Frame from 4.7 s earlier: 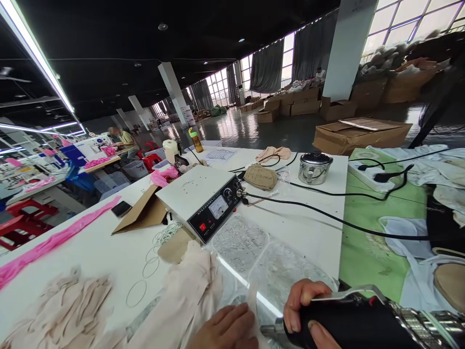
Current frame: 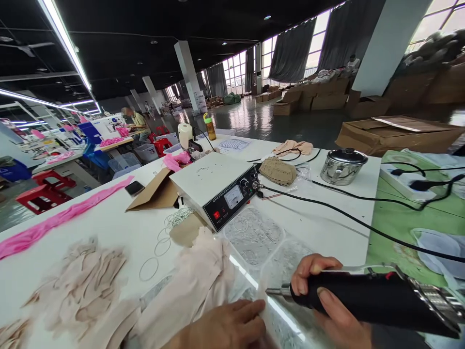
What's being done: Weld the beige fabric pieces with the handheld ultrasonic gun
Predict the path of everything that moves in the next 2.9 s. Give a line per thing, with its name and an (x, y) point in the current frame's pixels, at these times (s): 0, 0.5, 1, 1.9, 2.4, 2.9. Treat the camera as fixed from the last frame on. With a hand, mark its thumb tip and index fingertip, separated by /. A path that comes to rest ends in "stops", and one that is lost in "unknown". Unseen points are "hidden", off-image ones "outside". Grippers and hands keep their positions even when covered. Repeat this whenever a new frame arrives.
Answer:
black handheld ultrasonic welding gun: (363, 296) (364, 287) (384, 301) (380, 328) (370, 318) (367, 313)
left hand: outside/(267, 346) (253, 340)/(256, 317) unknown
right hand: (321, 283)/(316, 276) (321, 278)/(315, 269) (341, 292)/(329, 282) (334, 322)/(324, 311) (329, 310)/(319, 303) (327, 305)/(319, 305)

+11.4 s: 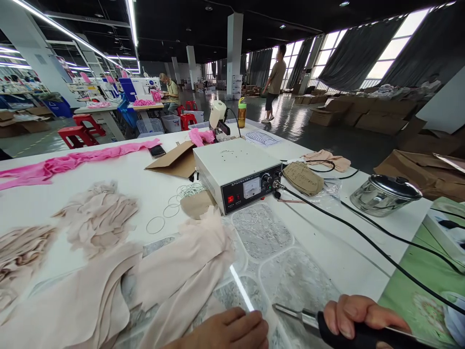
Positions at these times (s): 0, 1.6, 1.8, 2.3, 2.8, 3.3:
thin beige fabric piece: (267, 320) (267, 328) (265, 336) (278, 331) (272, 320) (263, 323)
left hand: outside/(265, 342) outside/(266, 346) outside outside/(278, 339) (262, 339)/(257, 333) (258, 339)/(252, 334)

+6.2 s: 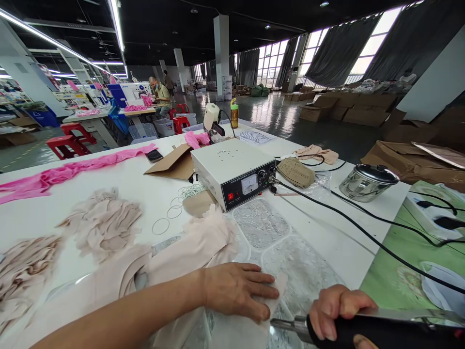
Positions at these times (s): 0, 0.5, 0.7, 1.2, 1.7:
black handheld ultrasonic welding gun: hidden (414, 323) (429, 331) outside (440, 336)
thin beige fabric piece: (263, 312) (266, 309) (268, 308) (279, 301) (279, 303)

